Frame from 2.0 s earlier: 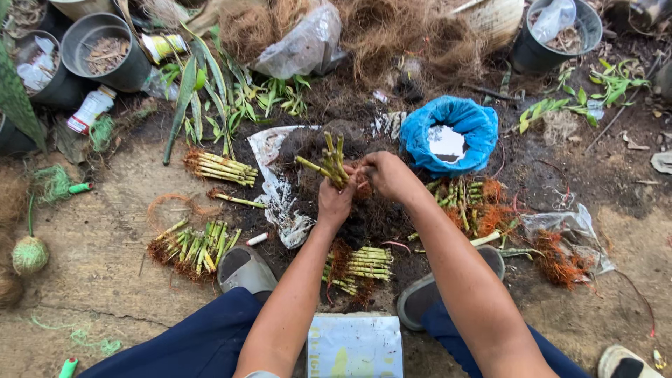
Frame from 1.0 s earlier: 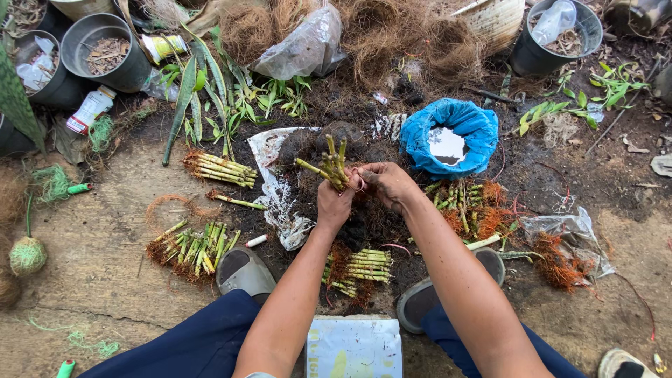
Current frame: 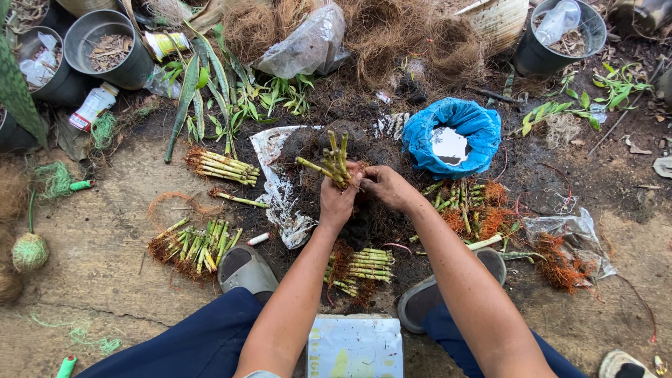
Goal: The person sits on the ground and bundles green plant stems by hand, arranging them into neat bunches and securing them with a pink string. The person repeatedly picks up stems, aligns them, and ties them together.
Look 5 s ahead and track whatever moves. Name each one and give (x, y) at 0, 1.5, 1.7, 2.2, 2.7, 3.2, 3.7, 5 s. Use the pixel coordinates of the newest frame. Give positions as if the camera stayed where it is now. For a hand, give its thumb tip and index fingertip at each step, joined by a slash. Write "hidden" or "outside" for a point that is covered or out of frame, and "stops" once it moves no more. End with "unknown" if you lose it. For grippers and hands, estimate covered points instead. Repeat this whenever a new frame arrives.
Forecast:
bunch of green stems with orange roots: (337, 171) (347, 176) (350, 176) (344, 176) (339, 173) stops
left hand: (361, 175)/(356, 168) (363, 179)/(326, 151) (365, 179)/(335, 152) (362, 180)/(359, 173) (357, 177)/(357, 174) (357, 176)/(357, 178) stops
right hand: (359, 181)/(360, 186) (369, 165)/(361, 172) (369, 165)/(362, 168) (363, 164)/(356, 170) (367, 165)/(363, 164) (362, 169)/(358, 172) (369, 170)/(363, 171) (367, 172)/(368, 168)

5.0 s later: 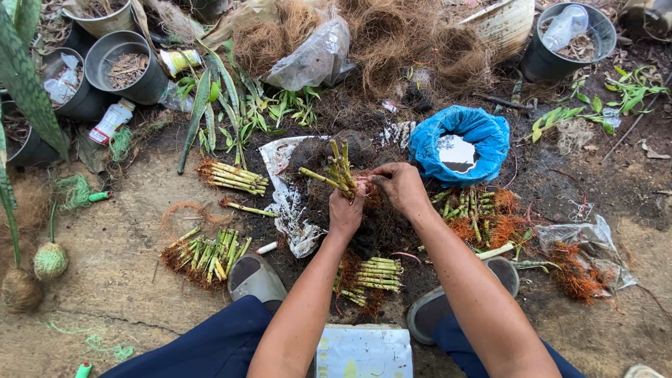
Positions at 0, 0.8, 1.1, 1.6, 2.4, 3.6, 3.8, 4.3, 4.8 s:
bunch of green stems with orange roots: (343, 180) (344, 182) (342, 184) (342, 184) (364, 184) (363, 184) (368, 184) (366, 184) (359, 175)
left hand: (363, 185)/(360, 191) (362, 188)/(359, 181) (365, 186)/(360, 183) (361, 186)/(357, 183) (355, 193)/(362, 173) (353, 173)/(362, 173) (347, 178)/(357, 179) (329, 188)/(336, 189) (359, 193)/(350, 174)
right hand: (372, 181)/(373, 177) (375, 175)/(370, 183) (371, 173)/(370, 184) (365, 184)/(364, 191) (375, 181)/(368, 183) (376, 184)/(374, 189) (377, 185)/(375, 187) (381, 184)/(383, 180) (382, 180)/(375, 185)

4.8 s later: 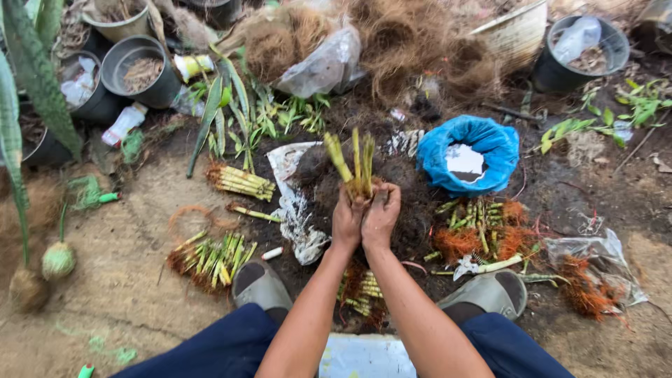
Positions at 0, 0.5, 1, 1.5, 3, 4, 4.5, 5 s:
bunch of green stems with orange roots: (359, 178) (344, 176) (332, 173) (333, 167) (356, 176) (368, 174) (375, 176) (365, 175)
left hand: (358, 196)/(351, 177) (361, 183)/(364, 183) (345, 181)/(350, 178) (351, 174)/(349, 171) (372, 181)/(371, 177) (375, 194)/(376, 174) (372, 185)/(378, 177) (374, 188)/(374, 184)
right hand: (382, 184)/(375, 189) (370, 184)/(366, 189) (363, 179)/(366, 188) (353, 194)/(353, 191) (377, 191)/(376, 176) (343, 182)/(355, 178) (347, 187)/(345, 178) (367, 219)/(382, 171)

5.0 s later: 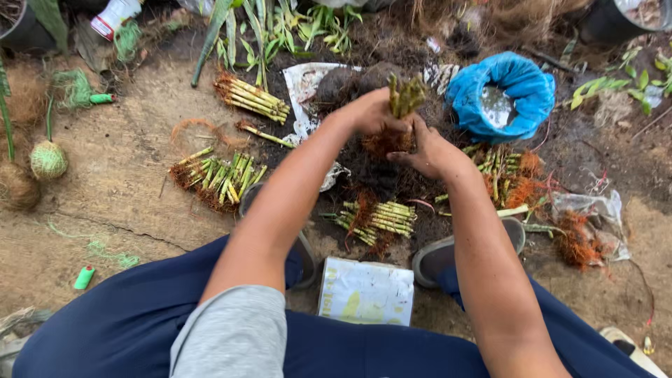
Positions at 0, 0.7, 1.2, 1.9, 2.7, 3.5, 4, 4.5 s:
small white thread spool: hidden hidden hidden (480, 84) (453, 93) (354, 248) stops
left hand: (404, 129)/(404, 125) (416, 131)/(405, 125) (414, 138)/(402, 132) (414, 126)/(401, 128) (419, 127)/(404, 130) (418, 125)/(411, 123) (420, 126)/(408, 125) (419, 138)/(417, 112)
right hand: (390, 161)/(413, 113) (287, 194)/(279, 180) (337, 195)/(334, 184) (492, 96)/(486, 88) (464, 96)/(463, 96) (438, 156)/(452, 163) (459, 101)/(454, 99) (398, 69)/(393, 67)

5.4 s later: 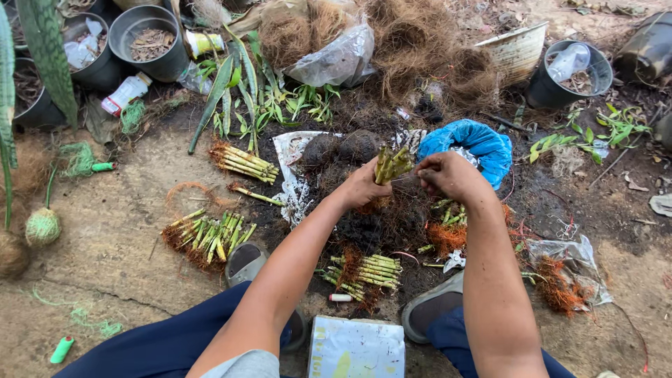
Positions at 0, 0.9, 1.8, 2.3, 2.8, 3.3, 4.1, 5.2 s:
bunch of green stems with orange roots: (384, 174) (390, 190) (383, 164) (379, 177) (383, 174) (387, 171) (400, 191) (398, 186)
left hand: (391, 191)/(390, 160) (401, 205)/(403, 195) (390, 181)/(394, 178) (386, 197)/(392, 181) (379, 185)/(387, 168) (390, 184)/(392, 177) (394, 206)/(400, 185) (395, 201)/(397, 179)
right hand: (423, 175)/(419, 176) (391, 165)/(389, 159) (390, 187)/(393, 179) (384, 190)/(386, 180) (387, 186)/(389, 178) (366, 223)/(372, 236) (416, 153)/(413, 152) (422, 190)/(418, 187)

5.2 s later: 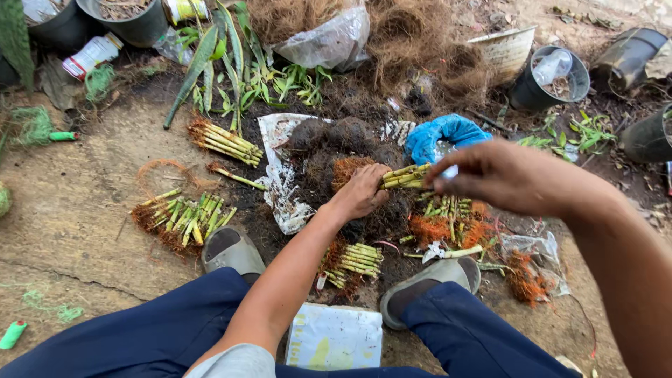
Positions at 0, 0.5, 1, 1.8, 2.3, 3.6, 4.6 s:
right hand: (434, 186)/(425, 182) (440, 136)/(440, 140) (489, 105)/(479, 128) (407, 161)/(431, 153) (571, 176)/(584, 166) (396, 184)/(389, 187) (458, 141)/(463, 143)

